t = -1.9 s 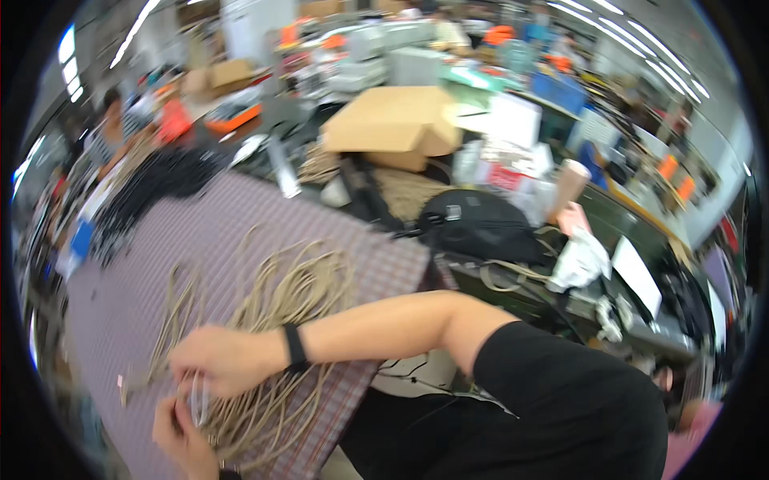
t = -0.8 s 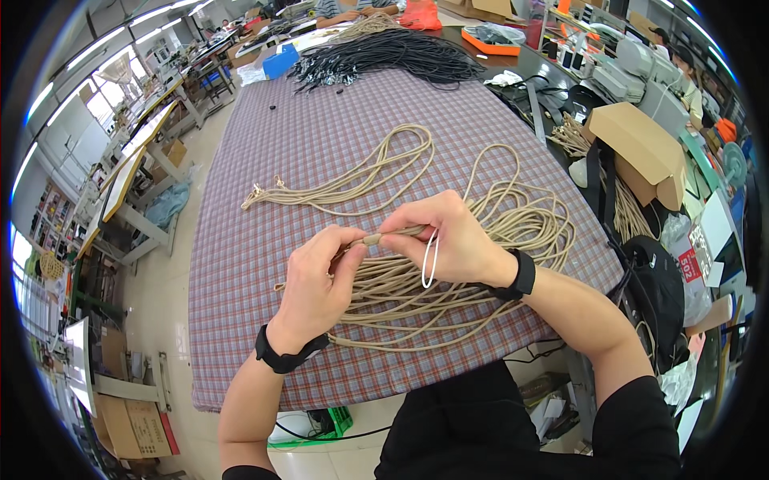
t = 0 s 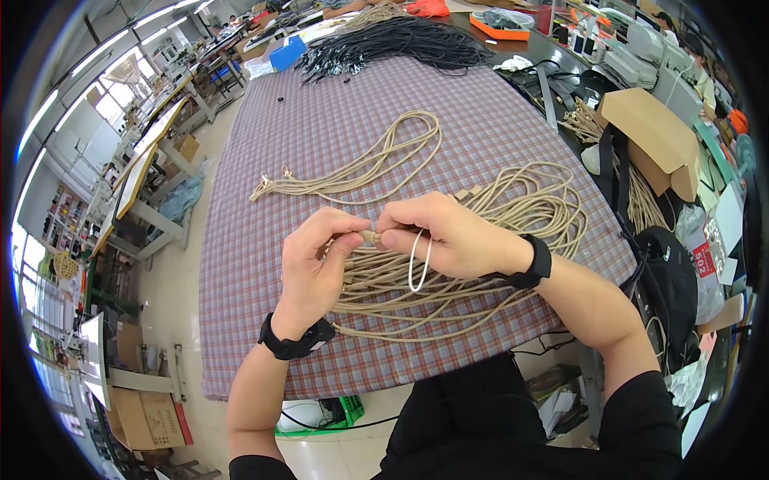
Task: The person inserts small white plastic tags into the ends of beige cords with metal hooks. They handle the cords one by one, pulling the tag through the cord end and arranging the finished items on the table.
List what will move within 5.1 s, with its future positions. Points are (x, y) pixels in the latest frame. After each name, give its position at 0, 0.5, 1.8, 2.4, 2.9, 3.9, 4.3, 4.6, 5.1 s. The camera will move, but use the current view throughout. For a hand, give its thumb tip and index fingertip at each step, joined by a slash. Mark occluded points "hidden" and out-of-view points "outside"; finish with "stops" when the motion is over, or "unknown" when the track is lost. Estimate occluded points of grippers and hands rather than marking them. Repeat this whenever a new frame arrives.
white plastic threading loop: (419, 259) (410, 257) (404, 272) (422, 224) (448, 163) (465, 146) (433, 146) (425, 148) (416, 168)
beige cord with metal hooks: (390, 239) (388, 233) (383, 245) (394, 245) (409, 242) (400, 243) hidden hidden hidden
beige cord with metal hooks: (361, 175) (361, 175) (361, 175) (361, 175) (361, 175) (361, 175) (361, 175) (361, 175) (342, 175)
left hand: (357, 234)/(364, 225) (359, 233)/(366, 228) (359, 243)/(367, 238) (327, 257)/(324, 253) (327, 277)/(325, 267) (311, 226)/(307, 214) (276, 216)/(266, 185) (274, 212)/(268, 189) (267, 209)/(268, 202)
right hand: (389, 243)/(388, 240) (387, 240)/(387, 237) (385, 249)/(389, 246) (424, 216)/(419, 216) (447, 162)/(463, 164) (442, 126)/(453, 148) (447, 165)/(421, 133) (447, 162)/(417, 136) (431, 147)/(408, 158)

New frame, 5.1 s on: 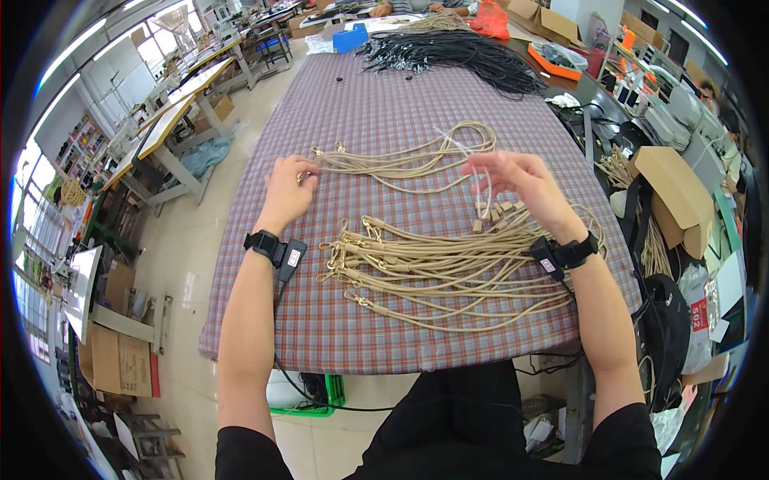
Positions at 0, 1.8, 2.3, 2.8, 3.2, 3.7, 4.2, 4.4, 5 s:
white plastic threading loop: (476, 172) (548, 157) (553, 163) (561, 150) (566, 172) (561, 170) (567, 175) (570, 177) (544, 168)
beige cord with metal hooks: (396, 163) (449, 150) (463, 204) (452, 222) (453, 172) (452, 199) (444, 184) (448, 188) (422, 180)
left hand: (312, 178)/(313, 172) (333, 165)/(343, 160) (365, 189)/(374, 188) (360, 185)/(371, 182) (312, 179)/(319, 170) (328, 204)/(330, 205) (317, 202)/(316, 200) (323, 204)/(323, 202) (298, 199)/(294, 194)
right hand: (496, 156)/(469, 161) (562, 127)/(552, 128) (570, 147)/(572, 140) (581, 146)/(568, 143) (595, 146)/(585, 151) (593, 147)/(581, 151) (604, 150)/(589, 159) (606, 157)/(594, 164) (587, 144)/(578, 143)

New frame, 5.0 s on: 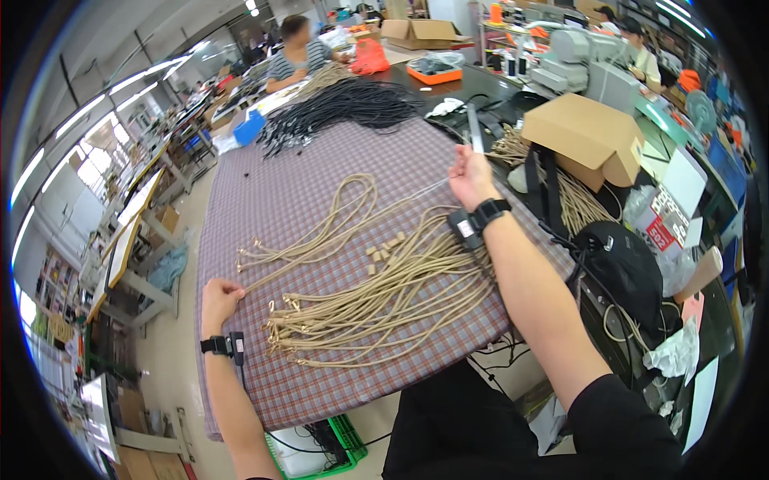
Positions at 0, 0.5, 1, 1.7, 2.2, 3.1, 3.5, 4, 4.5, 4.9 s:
white plastic threading loop: (435, 185) (415, 187) (408, 186) (327, 189) (323, 202) (339, 210) (339, 211) (327, 206) (326, 166) (346, 150)
beige cord with metal hooks: (330, 244) (318, 242) (321, 252) (328, 242) (335, 234) (341, 247) (291, 272) (328, 252) (327, 243) (345, 241)
small beige slider bead: hidden hidden hidden hidden hidden (322, 211) (341, 210) hidden hidden hidden
left hand: (241, 294)/(237, 291) (230, 300)/(228, 295) (357, 253)/(363, 243) (336, 246)/(334, 237) (294, 209)/(296, 202) (315, 209)/(315, 199) (339, 215)/(337, 206) (303, 207)/(304, 208) (302, 198)/(276, 170) (333, 209)/(333, 194)
right hand: (467, 142)/(457, 146) (449, 142)/(440, 146) (428, 135)/(423, 140) (337, 194)/(344, 206) (337, 209)/(344, 214) (351, 214)/(359, 216) (353, 214)/(355, 213) (343, 212)/(347, 210) (335, 209)/(340, 213) (339, 210)/(338, 210)

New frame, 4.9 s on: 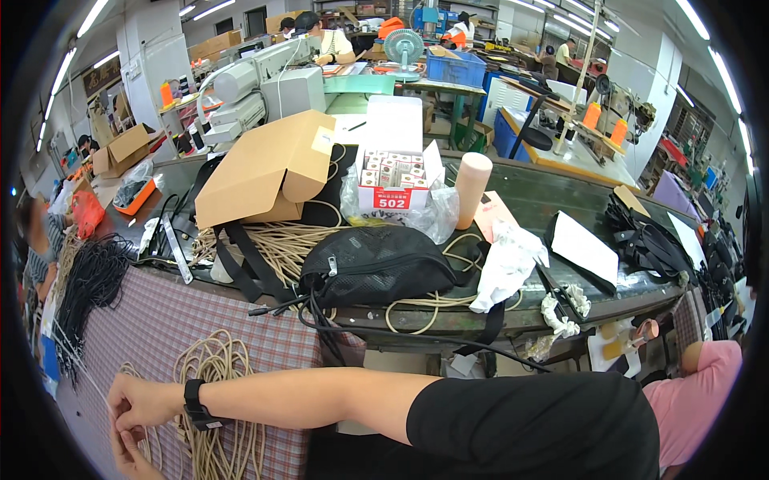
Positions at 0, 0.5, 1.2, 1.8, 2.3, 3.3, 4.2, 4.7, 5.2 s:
white plastic threading loop: (87, 372) (103, 393) (120, 426) (163, 343) (159, 340) (158, 340) (153, 401) (154, 439) (175, 468)
beige cord with metal hooks: (150, 446) (148, 450) (145, 453) (137, 442) (137, 448) (138, 460) (146, 456) outside outside
small beige slider bead: hidden hidden hidden hidden hidden hidden (140, 386) (153, 458) outside
left hand: (123, 427)/(114, 411) (114, 435)/(113, 430) (123, 436)/(119, 431) unknown
right hand: (124, 426)/(124, 426) (133, 432)/(138, 426) (129, 424)/(133, 416) (123, 387)/(127, 378) (136, 394)/(138, 389) (136, 387)/(136, 383) (142, 382)/(142, 378) (155, 448)/(153, 447) (175, 478)/(172, 478)

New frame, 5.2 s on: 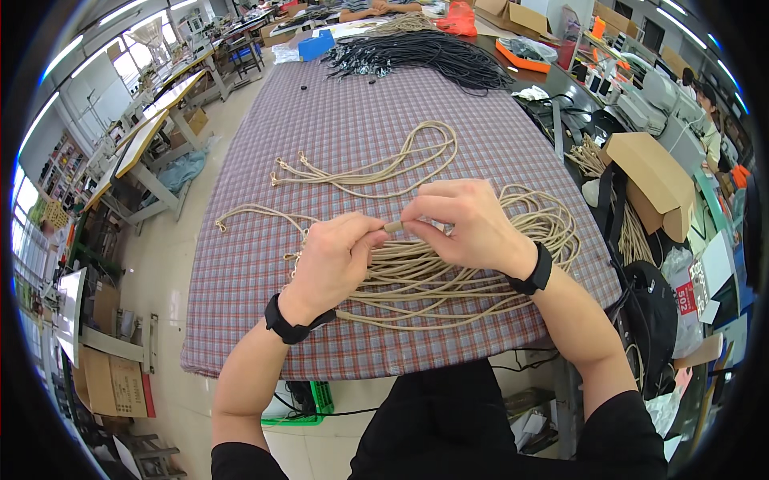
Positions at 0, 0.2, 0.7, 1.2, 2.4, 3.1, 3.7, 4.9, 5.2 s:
beige cord with metal hooks: (342, 228) (341, 230) (346, 233) (340, 235) (339, 237) (330, 242) stops
left hand: (378, 233)/(383, 225) (374, 232)/(381, 225) (378, 238)/(389, 227) (378, 240)/(389, 226) (382, 240)/(383, 228) (386, 248)/(395, 237) (404, 258)/(411, 223) (391, 246)/(384, 247) (389, 248)/(378, 253)
right hand: (415, 225)/(415, 223) (407, 232)/(409, 230) (401, 239)/(399, 233) (403, 233)/(402, 234) (401, 234)/(406, 232) (400, 246)/(408, 246) (400, 250)/(412, 245) (408, 241)/(413, 237) (408, 243)/(413, 239)

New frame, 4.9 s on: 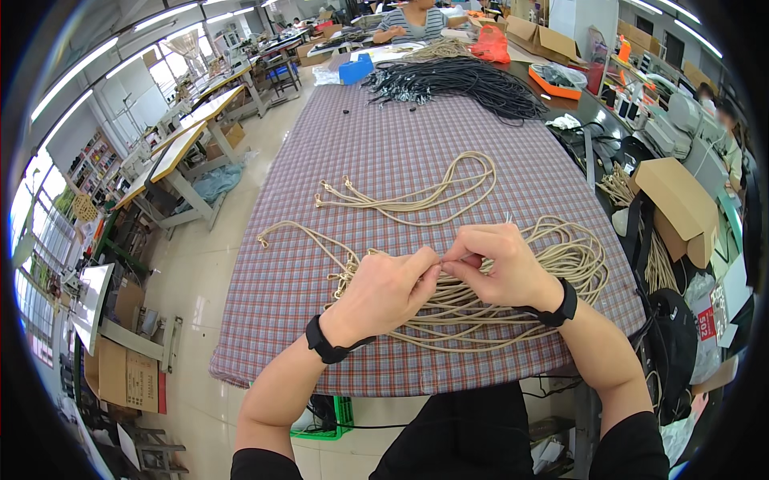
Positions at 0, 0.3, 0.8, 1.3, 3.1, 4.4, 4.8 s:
white plastic threading loop: (471, 254) (470, 262) (456, 258) (456, 251) (491, 222) (570, 162) (594, 146)
beige cord with metal hooks: (379, 266) (378, 267) (378, 265) (377, 266) (441, 262) (467, 197) (482, 192)
left hand: (435, 272)/(428, 272) (432, 274)/(422, 278) (427, 271)/(421, 271) (424, 270)/(415, 271) (426, 276)/(414, 277) (369, 224)/(359, 232) (373, 228)/(366, 233)
right hand: (450, 268)/(456, 265) (450, 270)/(456, 267) (455, 263)/(462, 259) (466, 249)/(470, 244) (489, 230)/(483, 226) (550, 145)/(549, 157) (578, 146)/(578, 154)

